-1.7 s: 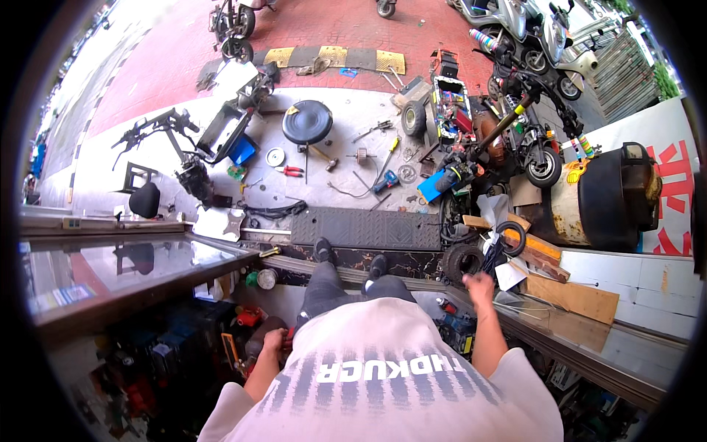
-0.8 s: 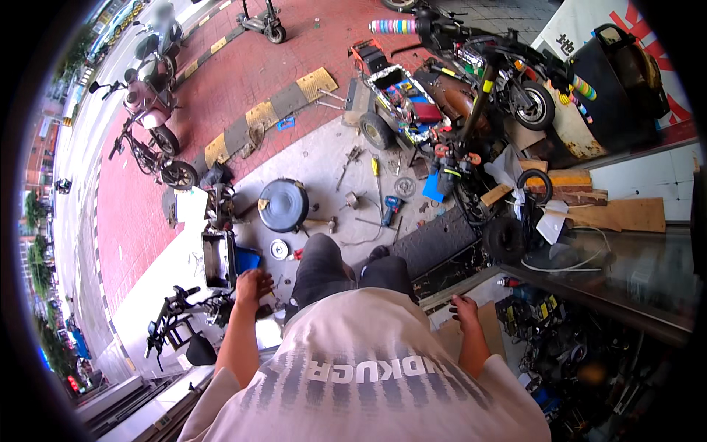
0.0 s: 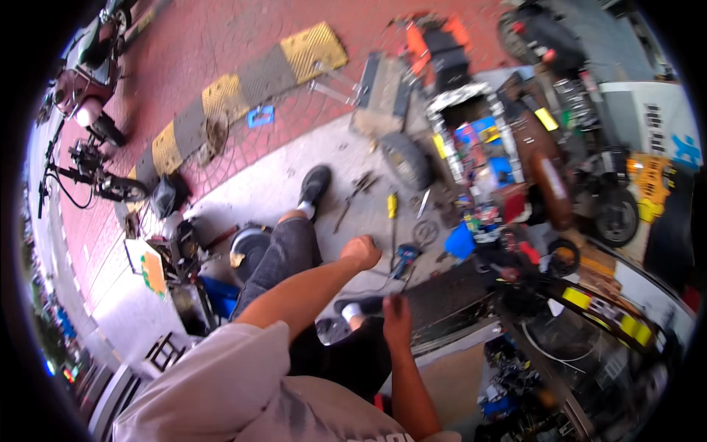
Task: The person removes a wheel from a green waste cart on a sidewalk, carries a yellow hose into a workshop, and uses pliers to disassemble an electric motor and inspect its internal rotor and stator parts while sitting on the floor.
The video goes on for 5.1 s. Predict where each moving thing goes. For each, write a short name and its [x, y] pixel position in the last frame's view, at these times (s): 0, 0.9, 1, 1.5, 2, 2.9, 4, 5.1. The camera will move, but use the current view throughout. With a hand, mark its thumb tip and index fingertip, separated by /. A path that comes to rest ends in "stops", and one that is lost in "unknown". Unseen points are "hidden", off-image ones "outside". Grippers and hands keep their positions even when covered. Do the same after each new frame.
metal bearing puller: [357, 190] [357, 190] [357, 190] [357, 190] [357, 190] [357, 190] [433, 288] [399, 256]
offset ring wrench: hidden hidden hidden hidden hidden hidden [421, 338] [448, 298]
left hand: [374, 250]/[369, 246] [372, 269]/[375, 262] [397, 256]/[405, 247] [370, 292]/[374, 286] [384, 271]/[391, 261] [384, 254]/[391, 248] [382, 324]/[418, 323] [385, 295]/[397, 288]
right hand: [388, 300]/[392, 297] [351, 269]/[355, 263] [351, 234]/[361, 234] [349, 213]/[359, 218] [351, 204]/[362, 209] [358, 193]/[369, 198] [408, 334]/[399, 333] [440, 296]/[435, 298]

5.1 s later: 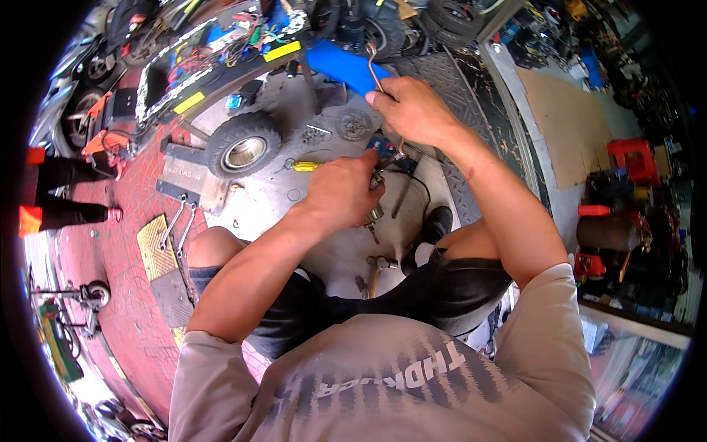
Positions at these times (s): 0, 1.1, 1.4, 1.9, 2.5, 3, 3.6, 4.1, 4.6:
metal bearing puller: [378, 172] [347, 137] [338, 135] [323, 128] [333, 167] [329, 155] [313, 162] [307, 162] [302, 167]
offset ring wrench: [379, 84] [430, 183] [417, 170] [396, 172] [350, 98] [419, 113] [393, 153] [380, 160] [402, 178]
left hand: [379, 184]/[370, 167] [360, 170]/[354, 161] [357, 180]/[347, 163] [332, 153]/[332, 135] [332, 181]/[332, 165] [349, 178]/[351, 175] [337, 161]/[341, 172] [331, 159]/[341, 174] [328, 172]/[329, 182]
right hand: [371, 96]/[386, 106] [420, 165]/[406, 168] [424, 127]/[399, 159] [427, 87]/[408, 159] [414, 42]/[377, 94] [476, 59]/[422, 126] [466, 54]/[436, 140] [421, 63]/[411, 132] [398, 43]/[402, 115]

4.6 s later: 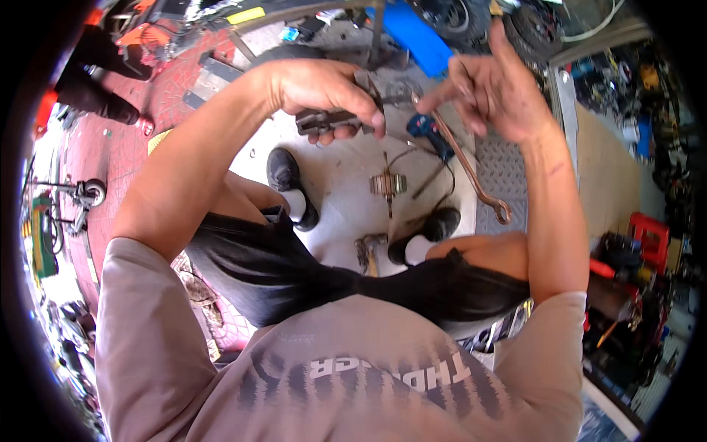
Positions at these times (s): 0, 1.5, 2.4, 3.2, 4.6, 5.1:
metal bearing puller: [345, 113] [368, 87] [372, 77] [423, 132] [362, 109] [358, 97]
offset ring wrench: [460, 157] [426, 127] [447, 124] [467, 97] [496, 120] [480, 107]
left hand: [382, 122]/[376, 134] [386, 107]/[369, 95] [390, 96]/[378, 88] [408, 158]/[402, 149] [407, 114]/[404, 125] [401, 102]/[401, 113]
right hand: [505, 24]/[481, 94] [410, 92]/[394, 106] [429, 72]/[425, 104] [468, 71]/[462, 68] [613, 72]/[554, 129] [624, 76]/[560, 130]

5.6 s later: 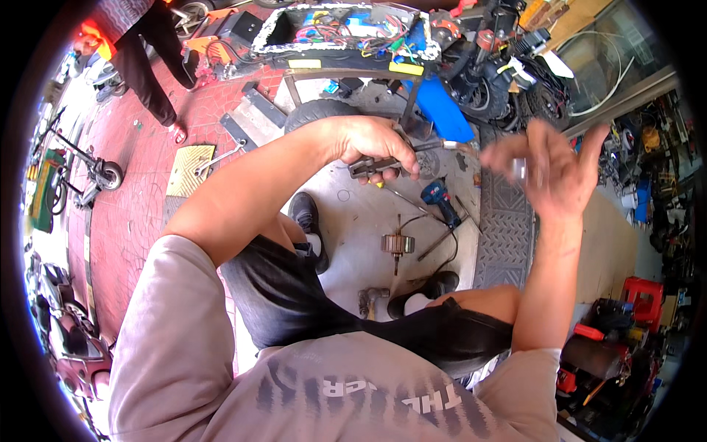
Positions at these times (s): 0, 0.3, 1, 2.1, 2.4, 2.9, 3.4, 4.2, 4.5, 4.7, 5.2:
metal bearing puller: [387, 161] [389, 193] [389, 163] [380, 182] [374, 160] [382, 173] [391, 172] [382, 172] [384, 181] [385, 174] [379, 175]
offset ring wrench: [503, 161] [469, 148] [483, 179] [458, 161] [464, 185] [460, 193] [461, 188] [461, 186] [479, 164] [460, 191] [455, 199]
left hand: [417, 170]/[413, 178] [421, 211]/[415, 215] [416, 173]/[411, 176] [410, 199]/[407, 208] [406, 172]/[405, 180] [420, 176]/[403, 194] [438, 144]/[410, 198] [427, 144]/[398, 197] [432, 157]/[400, 204] [433, 149]/[402, 201] [427, 149]/[393, 196]
right hand: [611, 131]/[542, 160] [536, 96]/[486, 119] [585, 135]/[532, 176] [525, 113]/[471, 143] [540, 134]/[500, 186] [503, 130]/[447, 175] [503, 125]/[446, 166] [502, 131]/[478, 183] [559, 111]/[506, 144] [497, 129]/[447, 174] [455, 146]/[435, 158]

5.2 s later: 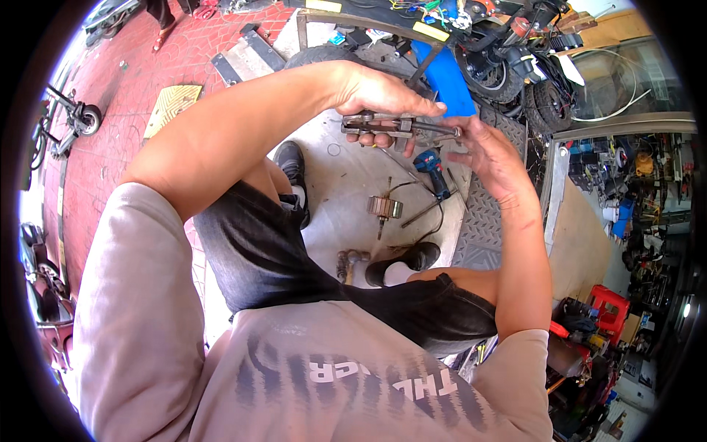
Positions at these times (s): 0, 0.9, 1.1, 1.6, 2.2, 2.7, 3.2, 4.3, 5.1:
metal bearing puller: [393, 127] [387, 118] [393, 120] [397, 122] [403, 128] [444, 130] [448, 182] [466, 244] [460, 248]
offset ring wrench: [468, 168] [471, 173] [470, 178] [477, 180] [475, 180] [508, 203] [489, 215] [461, 287] [457, 291]
left hand: [451, 110]/[404, 153] [446, 95]/[401, 140] [451, 96]/[403, 140] [455, 103]/[407, 145] [452, 115]/[412, 146] [449, 134]/[441, 137] [442, 179]/[439, 178] [481, 233]/[482, 233] [466, 237]/[469, 236]
right hand: [480, 115]/[452, 122] [464, 105]/[456, 114] [463, 107]/[451, 123] [469, 110]/[464, 130] [467, 120]/[460, 140] [506, 142]/[496, 160] [490, 178]/[471, 180] [495, 227]/[456, 222] [474, 238]/[447, 241]

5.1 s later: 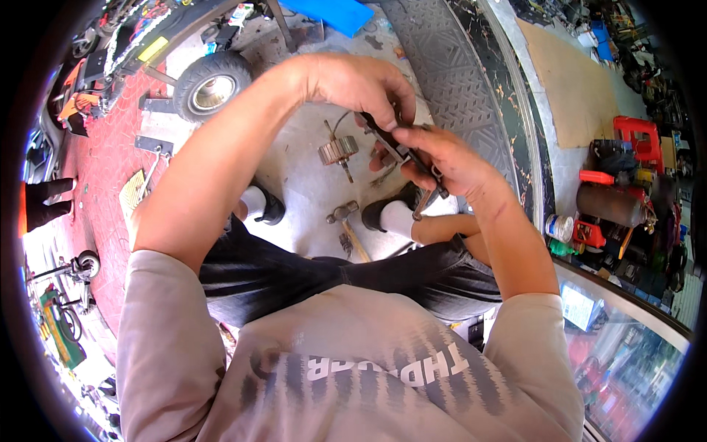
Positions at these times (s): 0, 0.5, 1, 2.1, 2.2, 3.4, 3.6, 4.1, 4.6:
metal bearing puller: [398, 146] [406, 149] [406, 143] [425, 95] [426, 89] [393, 126] [393, 120] stops
offset ring wrench: [426, 196] [432, 203] [430, 199] [461, 156] [463, 153] [428, 159] [424, 155] [414, 155] [413, 155]
copper-wound motor stator with shaft and cable: [338, 150] [338, 150] [338, 150] [354, 105] [354, 97] [334, 99] [338, 96] stops
left hand: [393, 129]/[404, 126] [389, 130]/[404, 122] [365, 74]/[358, 74] [328, 85]/[352, 95] [325, 76]/[353, 86] [302, 76]/[334, 79] [309, 74]/[338, 79] [316, 74]/[329, 81] [318, 74]/[331, 82]
right hand: [402, 125]/[382, 147] [399, 153]/[387, 159] [401, 141]/[390, 150] [419, 108]/[418, 117] [420, 105]/[423, 116] [381, 98]/[389, 122] [388, 104]/[387, 117] [393, 107]/[387, 115] [392, 110]/[387, 114]

